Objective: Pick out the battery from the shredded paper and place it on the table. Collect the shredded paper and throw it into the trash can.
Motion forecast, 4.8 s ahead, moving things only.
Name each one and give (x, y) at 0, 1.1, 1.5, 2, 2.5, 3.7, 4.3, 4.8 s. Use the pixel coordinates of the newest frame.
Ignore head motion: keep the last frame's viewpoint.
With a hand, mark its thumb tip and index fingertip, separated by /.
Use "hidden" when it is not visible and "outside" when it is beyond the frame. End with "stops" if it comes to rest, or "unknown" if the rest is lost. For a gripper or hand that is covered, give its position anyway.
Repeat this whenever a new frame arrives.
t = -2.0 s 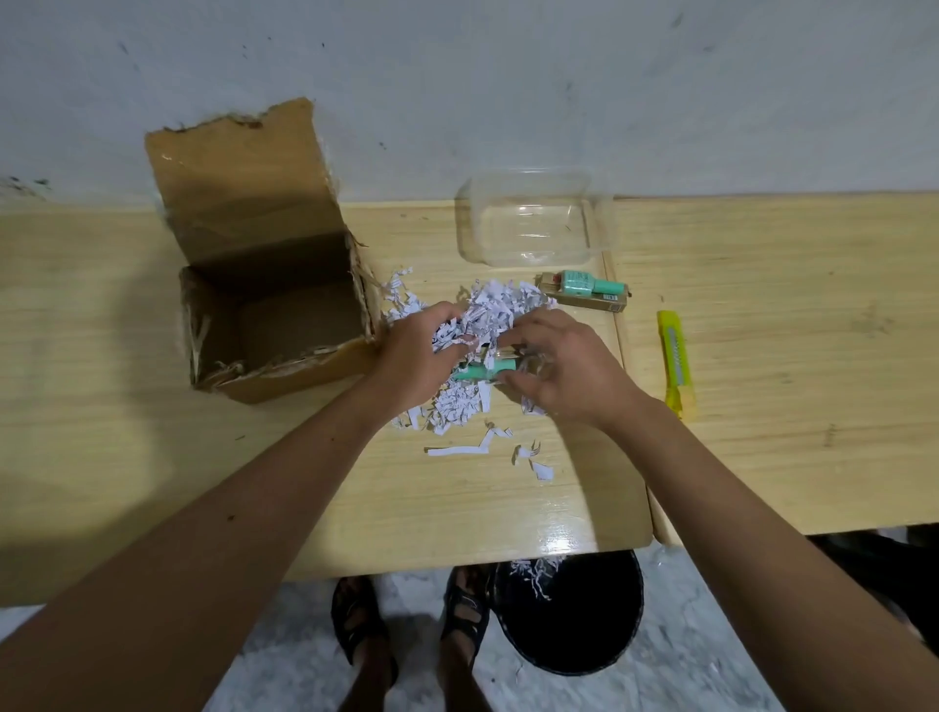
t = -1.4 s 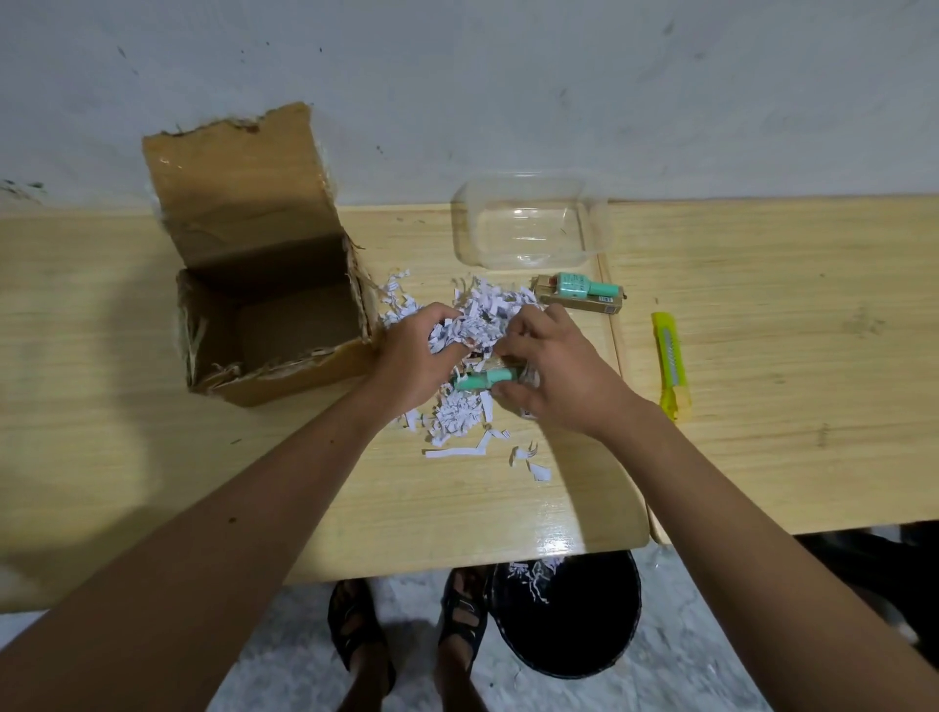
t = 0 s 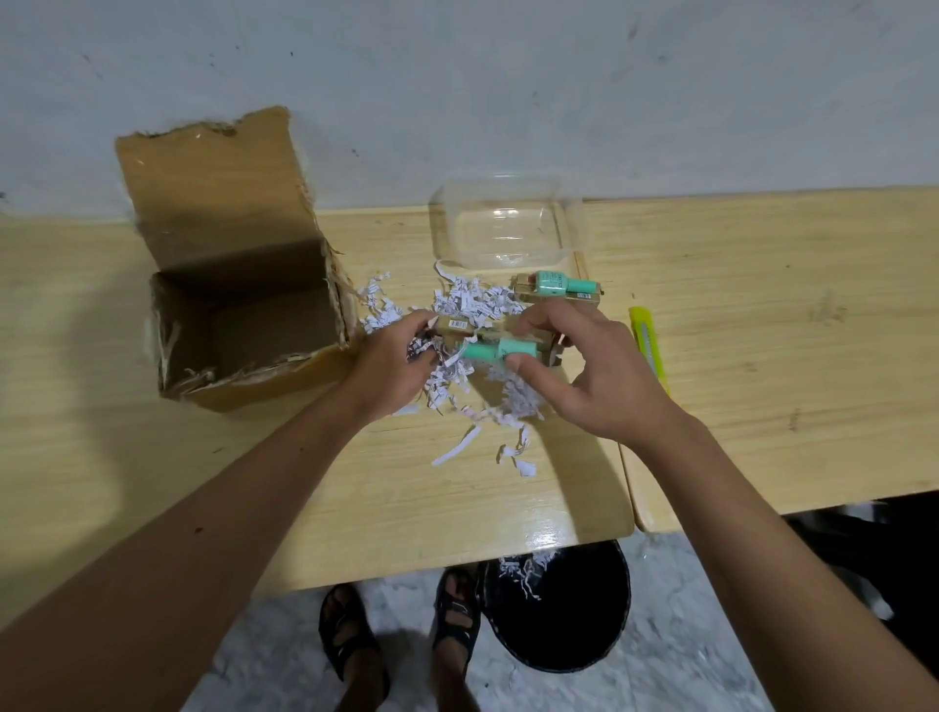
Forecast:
teal battery pack on brown card: (496, 345) (520, 307) (566, 311) (567, 314) (562, 303) stops
pile of white shredded paper: (462, 338) (470, 364) (487, 359) (490, 357) (488, 356) (465, 338) (466, 347) (454, 343)
left hand: (431, 353)/(438, 325) (440, 362)/(455, 331) (442, 363)/(455, 332) (441, 361)/(456, 332) (439, 362)/(455, 334) (438, 370)/(428, 306) (464, 415)/(438, 312) (451, 398)/(436, 311)
right hand: (515, 359)/(522, 332) (539, 328)/(548, 295) (581, 329)/(590, 299) (585, 325)/(591, 296) (580, 311)/(592, 283) (481, 381)/(488, 303) (488, 409)/(485, 284) (467, 391)/(466, 315)

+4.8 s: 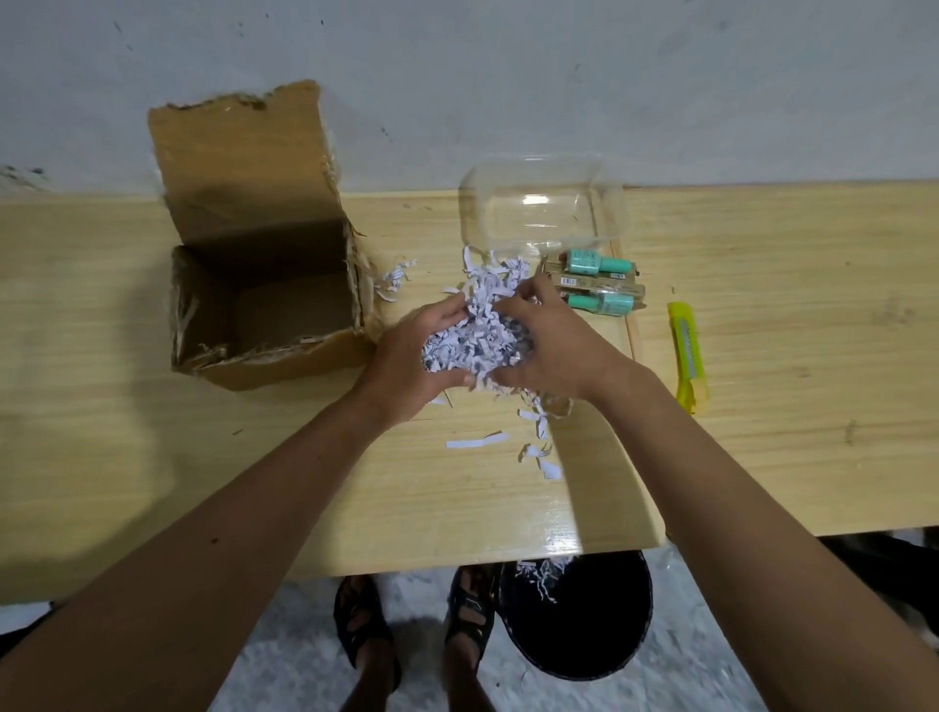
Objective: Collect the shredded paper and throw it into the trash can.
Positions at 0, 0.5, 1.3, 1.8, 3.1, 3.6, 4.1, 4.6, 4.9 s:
pile of white shredded paper: (478, 335) (497, 372) (665, 601) (614, 603) (542, 574) stops
small bunch of white paper scraps: hidden (493, 318) (493, 318) (493, 318) (493, 318) (497, 320) (476, 331) (474, 314) (471, 317)
left hand: (474, 391)/(462, 300) (479, 401)/(492, 357) (680, 672)/(725, 644) (669, 700)/(686, 653) (427, 437)/(426, 383) (423, 425)/(415, 371) stops
right hand: (490, 384)/(493, 305) (508, 404)/(509, 371) (709, 695)/(728, 664) outside/(705, 677) (469, 440)/(487, 396) (485, 336)/(507, 304) (463, 312)/(487, 270) (458, 296)/(452, 261) (453, 311)/(445, 284)

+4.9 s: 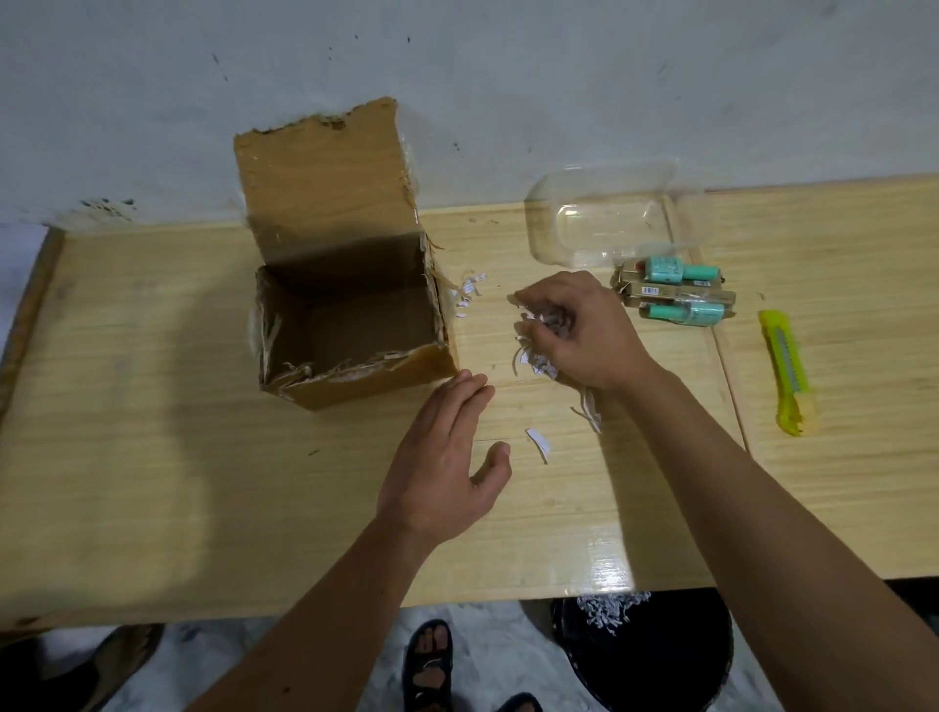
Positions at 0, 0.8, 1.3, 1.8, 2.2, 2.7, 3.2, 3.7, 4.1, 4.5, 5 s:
small bunch of white paper scraps: (543, 330) (534, 343) (529, 351) (534, 359) (563, 377) (549, 397) (536, 383) (586, 424) (584, 461) (574, 396) (555, 418)
right hand: (528, 325)/(518, 297) (510, 340)/(509, 336) (493, 344)/(489, 326) (494, 334)/(497, 334) (563, 391)/(564, 365) (532, 451)/(545, 347) (520, 422)/(507, 391) (576, 454)/(569, 426) (603, 479)/(574, 465) (572, 405)/(560, 394) (540, 467)/(527, 409)

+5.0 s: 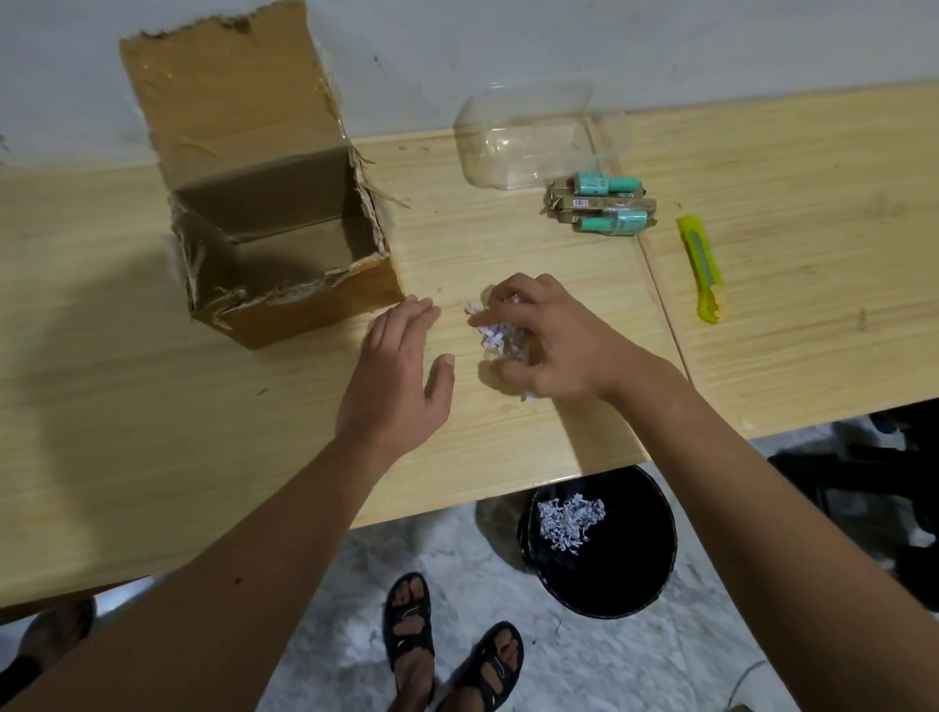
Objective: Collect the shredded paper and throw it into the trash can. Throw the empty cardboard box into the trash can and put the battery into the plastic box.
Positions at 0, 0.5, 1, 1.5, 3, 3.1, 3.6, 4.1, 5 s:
brown cardboard box: (274, 214) (274, 214) (274, 214) (274, 214) (274, 214) (274, 214) (274, 214) (274, 214) (316, 210)
small bunch of white paper scraps: (502, 335) (552, 407) (683, 529) (705, 580) hidden hidden hidden hidden hidden
left hand: (445, 355)/(433, 311) (442, 358)/(430, 313) (530, 376)/(547, 336) (566, 388)/(558, 342) (451, 387)/(457, 346) (448, 387)/(457, 344) (616, 398)/(619, 356) (611, 395)/(623, 361) (182, 180)/(152, 147)
right hand: (492, 374)/(475, 326) (566, 415)/(557, 407) (681, 533)/(679, 522) (719, 592)/(717, 575) (545, 414)/(531, 410) (575, 441)/(561, 434) (707, 544)/(705, 533) (727, 508)/(719, 502) (246, 173)/(304, 94)

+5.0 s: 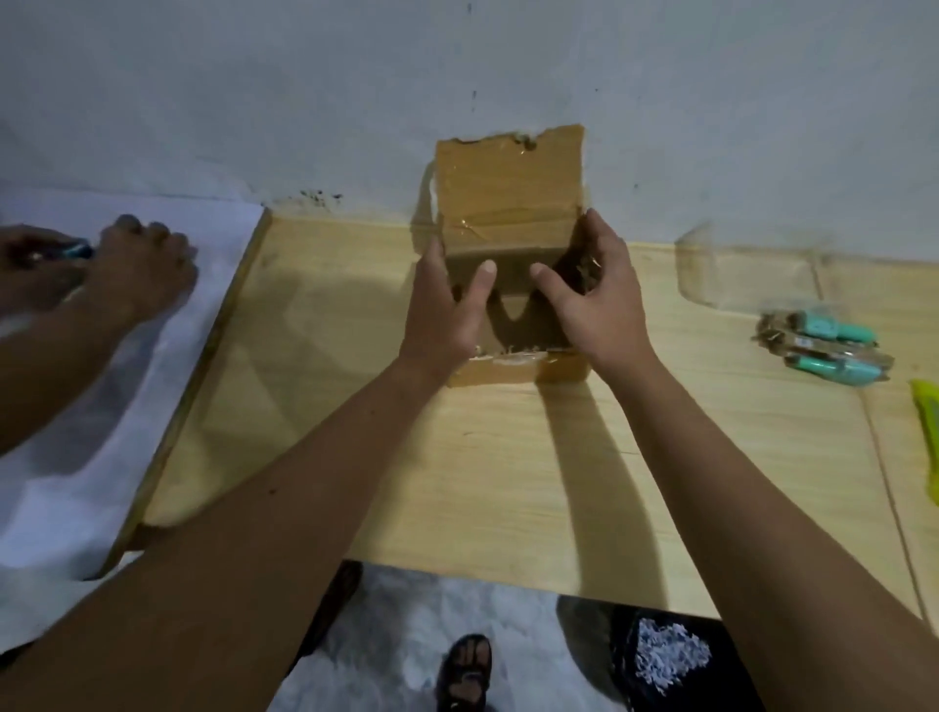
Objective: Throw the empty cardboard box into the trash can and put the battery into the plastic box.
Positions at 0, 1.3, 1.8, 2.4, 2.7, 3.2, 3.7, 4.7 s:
brown cardboard box: (514, 279) outside outside (693, 677) stops
teal battery pack on brown card: (832, 364) (832, 364) (832, 364) (832, 364) (832, 364) (832, 364) (807, 366) (784, 262)
teal battery pack on brown card: (826, 329) (826, 329) (826, 329) (826, 329) (826, 329) (826, 329) (816, 339) (787, 236)
left hand: (486, 264)/(468, 235) outside outside outside/(898, 677) outside (675, 365)/(658, 319) (661, 358)/(640, 304) (663, 360)/(643, 305)
right hand: (534, 267)/(589, 213) outside outside outside outside (833, 397)/(870, 365) (791, 382)/(824, 333) (776, 282)/(793, 227)

